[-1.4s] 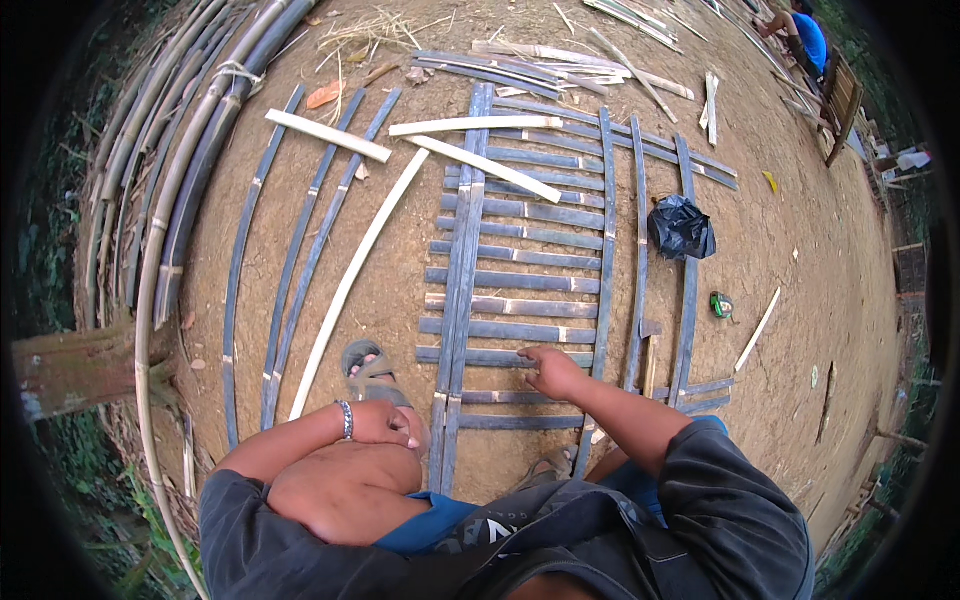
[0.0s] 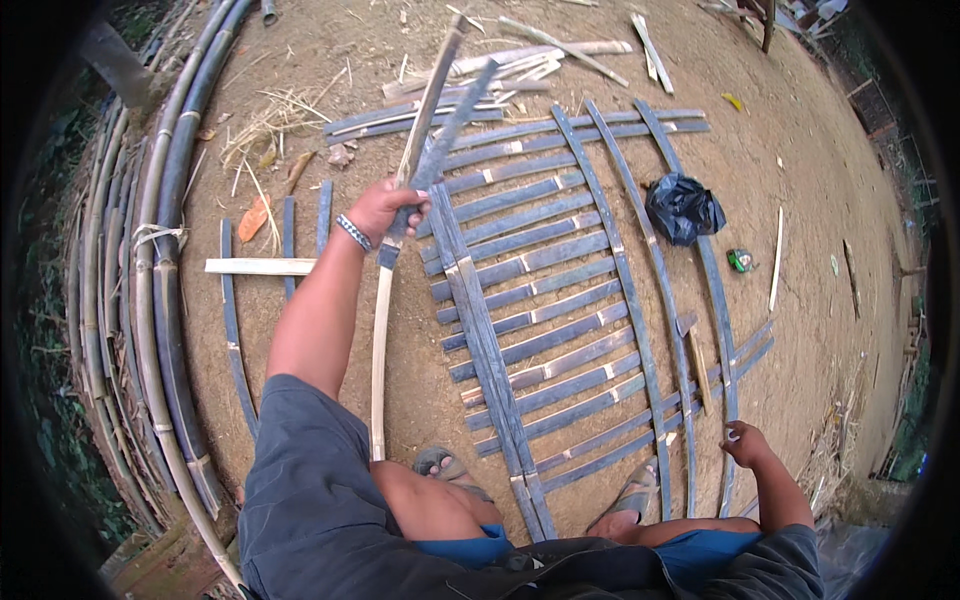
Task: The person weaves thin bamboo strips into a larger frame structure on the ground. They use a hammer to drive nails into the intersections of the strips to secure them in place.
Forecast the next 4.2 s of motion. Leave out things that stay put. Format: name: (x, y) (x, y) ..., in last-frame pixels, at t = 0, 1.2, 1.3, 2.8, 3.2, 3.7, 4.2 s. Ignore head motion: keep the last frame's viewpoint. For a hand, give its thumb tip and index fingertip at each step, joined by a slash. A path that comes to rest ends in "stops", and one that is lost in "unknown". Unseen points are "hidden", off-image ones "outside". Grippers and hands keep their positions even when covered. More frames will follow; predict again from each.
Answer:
brown and tan bamboo slat: (425, 120) (637, 358) (654, 359) (566, 436) (563, 435) (563, 441) (575, 441)
blue-grey bamboo slat with pale underside: (442, 147) (482, 472) (497, 442) (430, 401) (433, 412) (440, 422) (406, 402)
left hand: (420, 193)/(429, 191) (399, 515)/(408, 513) (397, 507)/(405, 505) (413, 476)/(416, 466) (412, 470)/(424, 469) (407, 456)/(439, 458) (392, 458)/(413, 454)
right hand: (720, 446)/(729, 424) (695, 343)/(683, 328) (696, 351)/(685, 336) (598, 421)/(588, 407) (611, 412)/(596, 403) (614, 411)/(602, 397) (653, 363)/(649, 344)

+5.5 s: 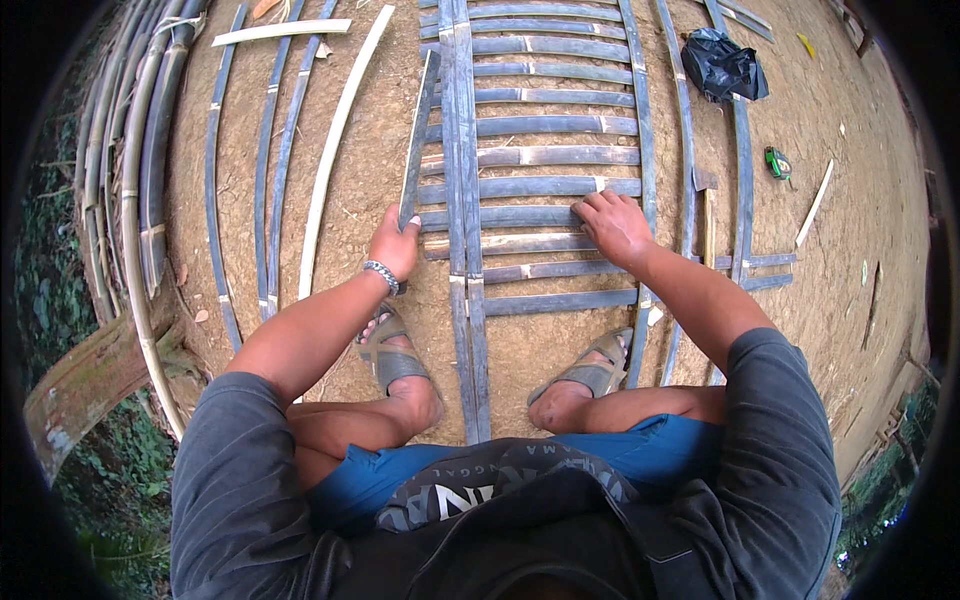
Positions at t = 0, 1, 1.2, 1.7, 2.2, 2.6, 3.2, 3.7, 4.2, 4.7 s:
blue-grey bamboo slat with pale underside: (415, 150) (429, 197) (497, 227) (512, 119) outside stops
left hand: (414, 220)/(410, 214) (445, 248)/(443, 248) (492, 292)/(495, 291) (378, 432)/(377, 426) (397, 436)/(390, 421) (400, 430)/(388, 411) (402, 433)/(398, 415) (400, 432)/(390, 416) stops
right hand: (589, 225)/(579, 207) (519, 270)/(520, 247) (483, 277)/(475, 280) (506, 130)/(510, 131) (587, 192)/(591, 165) (641, 272)/(646, 250) (641, 252)/(648, 239) stops

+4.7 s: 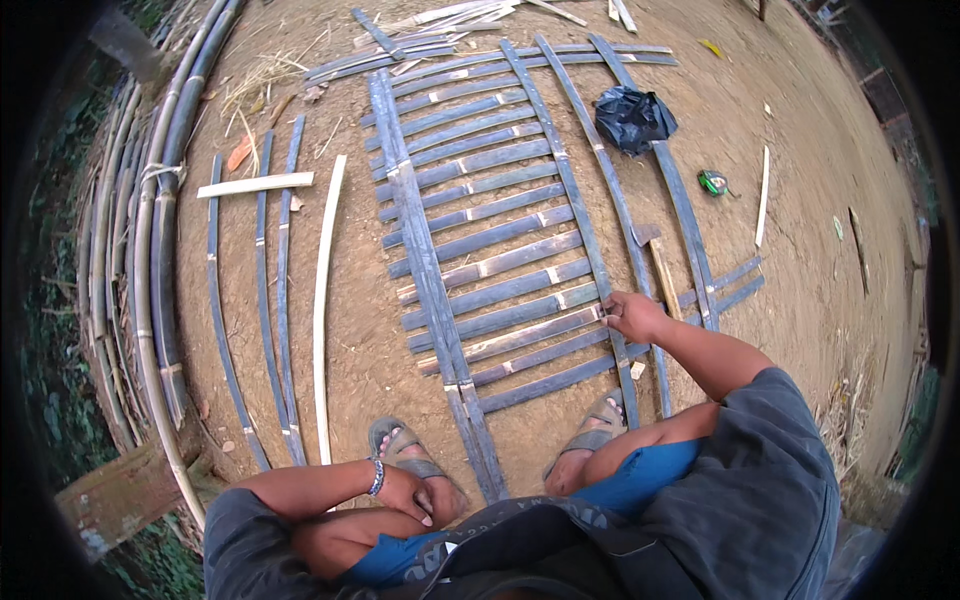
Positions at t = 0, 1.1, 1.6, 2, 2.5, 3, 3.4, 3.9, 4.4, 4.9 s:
left hand: (429, 527)/(424, 519) (423, 522)/(412, 511) (427, 521)/(415, 515) (432, 377)/(420, 358) (455, 308)/(430, 220) (454, 305)/(437, 222) (459, 302)/(442, 222) (457, 305)/(439, 226) (445, 309)/(424, 235) (531, 191)/(517, 151)
right hand: (606, 323)/(610, 307) (606, 322)/(609, 307) (605, 323)/(608, 308) (610, 326)/(613, 313) (637, 354)/(643, 340) (686, 406)/(697, 391) (712, 533)/(727, 521) (619, 495)/(619, 489) (635, 279)/(639, 273) (633, 274)/(631, 274)

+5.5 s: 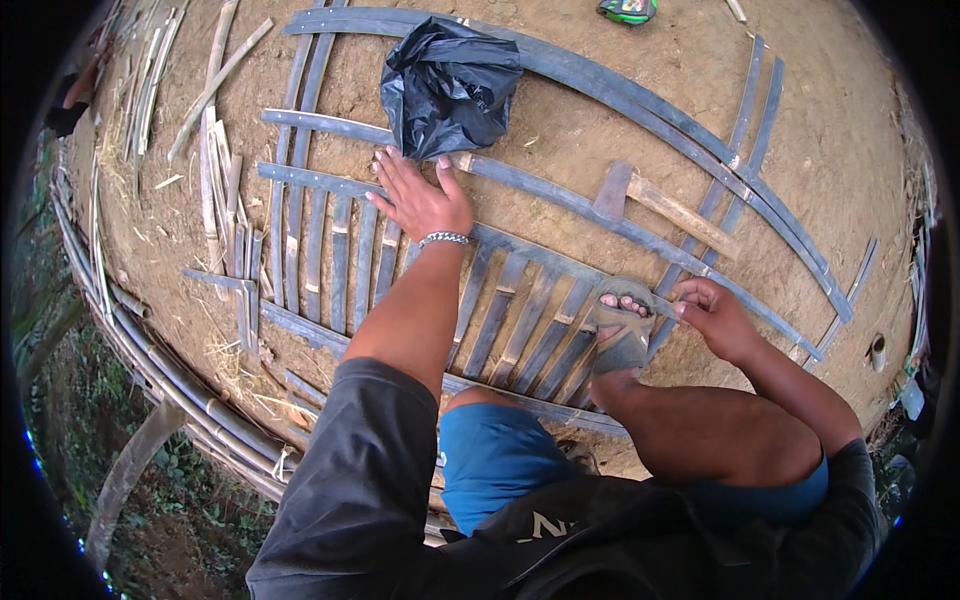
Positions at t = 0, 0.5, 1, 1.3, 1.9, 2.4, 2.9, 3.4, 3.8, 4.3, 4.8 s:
left hand: (442, 161)/(387, 152) (434, 174)/(378, 161) (483, 282)/(468, 268) (486, 279)/(474, 265) (490, 279)/(475, 263) (490, 275)/(477, 261) stops
right hand: (674, 308)/(672, 293) (541, 273)/(536, 242) (499, 249)/(497, 223) (499, 250)/(499, 224) (501, 249)/(500, 224) (503, 248)/(501, 223) (504, 246)/(501, 220) (506, 246)/(505, 219) (381, 132)/(359, 115) (461, 74)/(460, 72) (455, 63)/(464, 59)

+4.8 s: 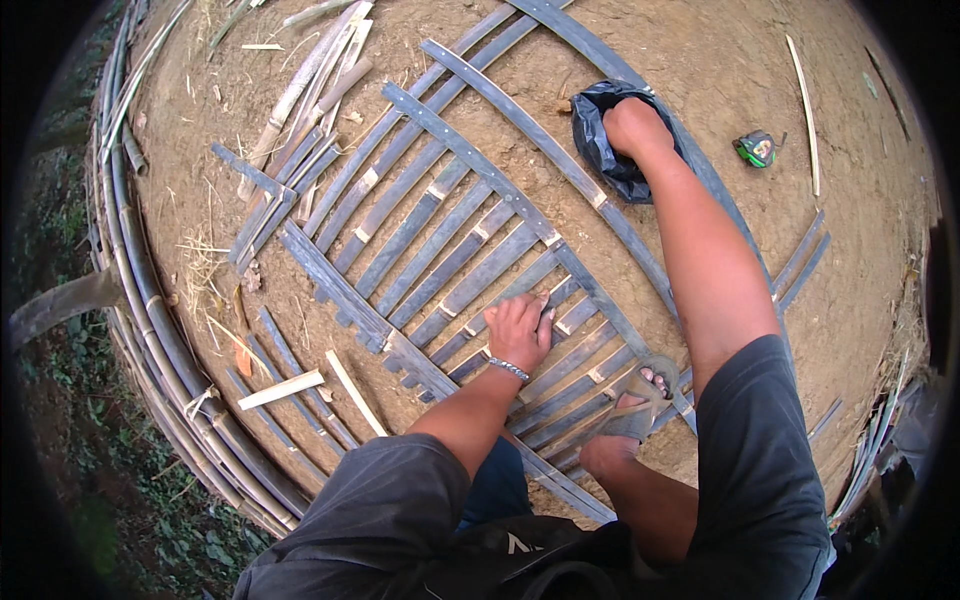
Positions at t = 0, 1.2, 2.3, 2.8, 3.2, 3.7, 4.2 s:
hatchet-style hammer with wooden handle: (719, 316) (719, 316) (719, 316) (719, 316) (719, 316) (715, 309) (665, 328)
small metal nail: hidden (652, 116) (582, 328) (577, 281) (582, 280) stops
left hand: (550, 313)/(546, 296) (548, 312)/(543, 292) (577, 320)/(576, 315) (573, 283)/(574, 280) stops
right hand: (618, 118)/(619, 118) (662, 119)/(668, 117) (584, 336)/(584, 324) (576, 349)/(579, 336) (570, 352)/(570, 339) (721, 344)/(732, 314) (674, 361)/(677, 331)

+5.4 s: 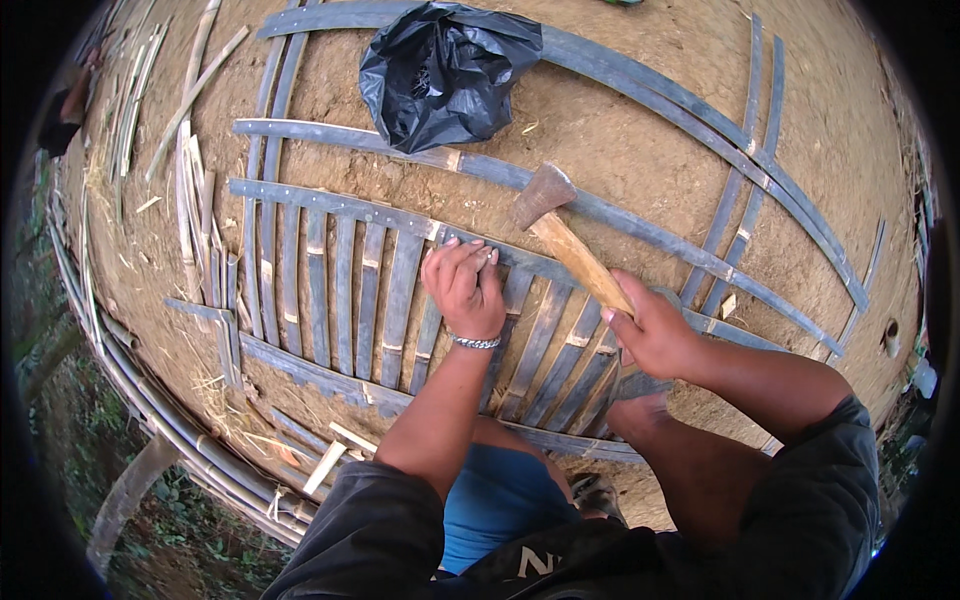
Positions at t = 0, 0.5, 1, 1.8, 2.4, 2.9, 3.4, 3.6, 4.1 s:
hatchet-style hammer with wooden handle: (578, 252) (574, 262) (565, 255) (585, 247) (590, 251) (584, 220) (575, 250) (581, 240) (632, 239)
left hand: (490, 256)/(488, 255) (494, 250)/(491, 245) (496, 253)/(492, 246) (500, 250)/(497, 247) (499, 249)/(497, 247) (476, 260)/(476, 235) (474, 256)/(468, 218) stops
right hand: (607, 316)/(608, 281) (615, 302)/(605, 262) (622, 276)/(597, 245) (626, 271)/(607, 238) (627, 272)/(604, 240) (621, 260)/(610, 222) (626, 269)/(603, 238) (626, 259)/(602, 229) (628, 267)/(607, 236)

